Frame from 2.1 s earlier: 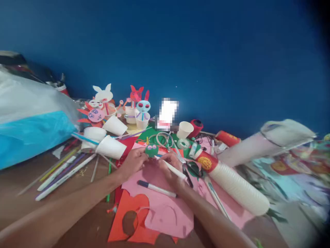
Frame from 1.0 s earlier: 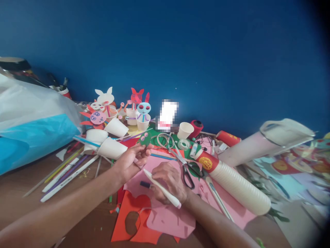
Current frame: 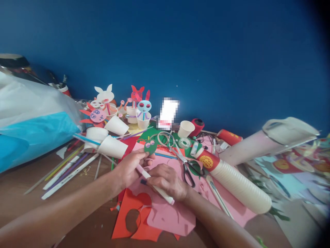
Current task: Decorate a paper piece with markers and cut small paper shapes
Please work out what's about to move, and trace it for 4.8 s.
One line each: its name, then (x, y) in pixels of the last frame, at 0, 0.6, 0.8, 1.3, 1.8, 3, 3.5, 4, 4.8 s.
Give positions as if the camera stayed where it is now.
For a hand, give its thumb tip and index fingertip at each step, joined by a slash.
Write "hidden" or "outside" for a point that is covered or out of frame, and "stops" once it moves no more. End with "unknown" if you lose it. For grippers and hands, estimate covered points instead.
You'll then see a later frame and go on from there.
green paper face cutout with pink eyes: (150, 147) (154, 153) (151, 151) (156, 152) (153, 150) (148, 147) (147, 146) (144, 142) (152, 151)
white marker with pink cap: (157, 187) (157, 192) (156, 190) (154, 180) (137, 182) stops
white marker with lavender cap: hidden hidden hidden hidden hidden hidden hidden (179, 141) (159, 174)
left hand: (150, 154)/(151, 153) (155, 160)/(155, 160) (152, 156)/(153, 156) (154, 154)/(158, 154) (152, 154)/(155, 155) (147, 151)/(150, 152) (147, 150)/(150, 151) (146, 147)/(146, 147) (149, 151)/(149, 157)
right hand: (152, 185)/(148, 183) (150, 186)/(148, 188) (150, 182)/(147, 183) (156, 167)/(151, 164) (146, 185)/(150, 178) (214, 150)/(216, 147) (211, 148)/(212, 148) (174, 153)/(171, 140) (144, 176)/(143, 175)

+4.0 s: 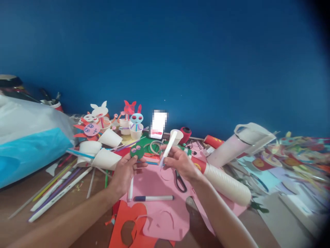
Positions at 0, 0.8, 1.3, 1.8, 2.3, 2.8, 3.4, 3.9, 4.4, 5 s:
green paper face cutout with pink eyes: (137, 152) (145, 160) (153, 161) (143, 151) (133, 142) (113, 127) (141, 145) (147, 155) (146, 157) (146, 159)
white marker with lavender cap: (168, 149) (152, 181) (161, 202) (173, 182) (147, 188) (143, 180) (155, 166) (183, 162) (167, 164) (164, 171)
left hand: (139, 157)/(140, 156) (142, 160)/(142, 166) (150, 159)/(148, 165) unknown
right hand: (165, 159)/(162, 148) (138, 184)/(137, 183) (146, 193)/(145, 194) (154, 179)/(152, 178) (146, 172)/(140, 179) (143, 178)/(138, 181) (157, 168)/(150, 155) (174, 166)/(163, 153) (160, 163)/(158, 162) (154, 168)/(153, 168)

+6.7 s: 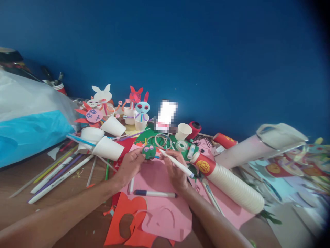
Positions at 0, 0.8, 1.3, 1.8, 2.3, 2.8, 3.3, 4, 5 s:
white marker with lavender cap: (178, 164) (167, 172) (166, 174) stops
left hand: (148, 154)/(152, 151) (147, 155)/(145, 157) (147, 157)/(148, 158) (148, 157)/(148, 159) (148, 157)/(147, 160) stops
right hand: (165, 159)/(165, 155) (156, 167)/(156, 163) stops

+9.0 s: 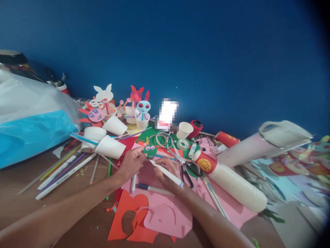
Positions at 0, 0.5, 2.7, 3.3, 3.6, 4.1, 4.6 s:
green paper face cutout with pink eyes: (150, 151) (149, 150) (149, 149) (145, 144) (147, 146) stops
white marker with lavender cap: (168, 174) (168, 170) (174, 160) (172, 162) (171, 163) (169, 162) (168, 163)
left hand: (149, 155)/(150, 156) (147, 152)/(150, 152) (143, 146)/(147, 150) (142, 142)/(144, 144) (144, 143)/(145, 146) stops
right hand: (157, 168)/(155, 164) (158, 165)/(158, 161) (166, 154)/(166, 151) (164, 155)/(164, 151) (163, 157)/(164, 150) (162, 158)/(163, 150) (161, 160)/(162, 155)

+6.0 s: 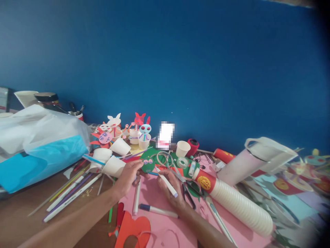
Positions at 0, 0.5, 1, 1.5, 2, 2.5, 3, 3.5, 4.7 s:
green paper face cutout with pink eyes: (148, 165) (152, 173) (154, 174) (151, 174) (149, 172) (149, 173) stops
white marker with lavender cap: (167, 183) (172, 177) (170, 179) (169, 181) (173, 182) (172, 184) (174, 184) (172, 185) hidden
left hand: (145, 162)/(148, 167) (149, 168)/(152, 173) (151, 172)/(155, 170) (155, 178)/(155, 175) stops
right hand: (161, 181)/(160, 176) (165, 174)/(167, 169) (163, 175)/(165, 171) (162, 176)/(163, 173) (165, 178)/(166, 175) (162, 180)/(164, 177) (165, 179)/(166, 176) (163, 181)/(163, 177) unknown

